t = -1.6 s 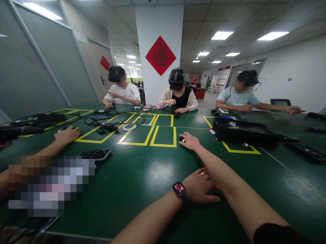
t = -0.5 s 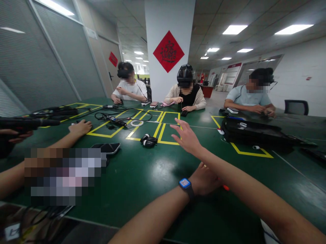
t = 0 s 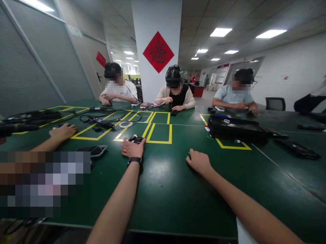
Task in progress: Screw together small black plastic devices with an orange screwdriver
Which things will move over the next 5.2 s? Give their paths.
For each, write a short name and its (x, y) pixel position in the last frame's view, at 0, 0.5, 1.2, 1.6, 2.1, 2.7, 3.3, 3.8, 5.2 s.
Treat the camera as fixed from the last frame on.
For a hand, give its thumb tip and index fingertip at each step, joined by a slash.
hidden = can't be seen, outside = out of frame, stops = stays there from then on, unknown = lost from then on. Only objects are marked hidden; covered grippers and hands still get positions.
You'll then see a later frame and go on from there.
orange and black screwdriver: (199, 171) (199, 171) (199, 171) (199, 171) (199, 171) (199, 171) (182, 151) (184, 152) (185, 153)
small black plastic device with white label: (132, 139) (134, 140) (181, 148) (182, 148) (179, 151) (180, 154) (171, 147) stops
left hand: (143, 140)/(125, 139) (143, 142)/(127, 139) (188, 156)/(180, 138) (187, 156)/(184, 140) (186, 157)/(184, 147) (184, 157)/(183, 154) (176, 148)/(174, 146) stops
right hand: (187, 158)/(191, 157) (190, 156)/(188, 154) (184, 148)/(184, 155) (184, 148)/(185, 156) (183, 152)/(187, 157) (184, 155)/(184, 156) (184, 153)/(179, 153) (183, 155)/(178, 151) (183, 154)/(182, 154)

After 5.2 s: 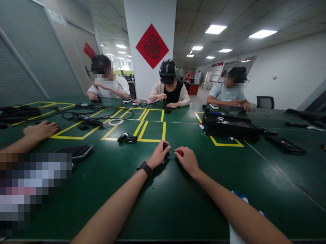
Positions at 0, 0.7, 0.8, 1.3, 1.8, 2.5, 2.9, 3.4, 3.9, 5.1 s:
left hand: (170, 146)/(170, 145) (165, 144)/(165, 141) (165, 143)/(165, 141) (161, 140)/(165, 141) (162, 140)/(166, 141) (162, 140)/(165, 143) (161, 140)/(165, 143) (164, 142)/(165, 143) (166, 146)/(165, 143) (164, 148)/(165, 143)

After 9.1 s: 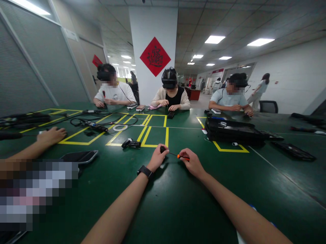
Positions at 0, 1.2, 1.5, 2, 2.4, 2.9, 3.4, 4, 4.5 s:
right hand: (183, 158)/(180, 155) (184, 159)/(188, 160) (183, 159)/(189, 160) (183, 159)/(187, 161) (183, 158)/(186, 160) (180, 160)/(180, 158) (182, 160)/(180, 157) stops

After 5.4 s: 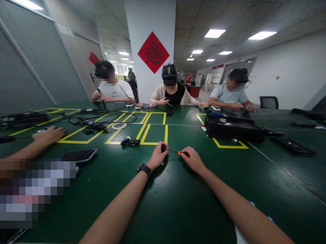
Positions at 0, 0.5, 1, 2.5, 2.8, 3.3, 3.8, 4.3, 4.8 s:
left hand: (167, 151)/(168, 147) (167, 151)/(168, 147) (167, 151)/(168, 147) (167, 152)/(169, 147) (167, 153)/(169, 148) (167, 146)/(169, 146) (167, 145)/(169, 146) (163, 142)/(169, 147) (165, 143)/(169, 149)

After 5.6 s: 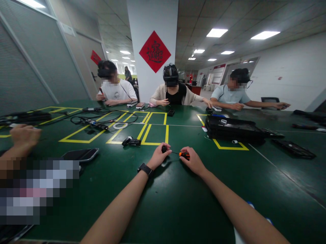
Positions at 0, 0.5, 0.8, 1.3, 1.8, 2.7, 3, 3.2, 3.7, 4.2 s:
orange and black screwdriver: (181, 154) (182, 154) (181, 154) (181, 153) (181, 153) (179, 155) (178, 155) (177, 154) (180, 162) (180, 163)
left hand: (171, 150)/(170, 147) (171, 152)/(170, 148) (171, 151)/(170, 148) (171, 151)/(169, 148) (171, 151)/(169, 148) (161, 142)/(166, 145) (161, 142)/(166, 145) (161, 142)/(166, 146) (164, 143)/(169, 149) (164, 143)/(169, 149)
right hand: (182, 156)/(181, 151) (182, 157)/(181, 152) (183, 154)/(182, 156) (184, 154)/(182, 156) (183, 154)/(181, 155) (182, 159)/(180, 156) (181, 159)/(180, 155) (180, 158)/(179, 154) (176, 162)/(175, 159) (176, 164)/(175, 160)

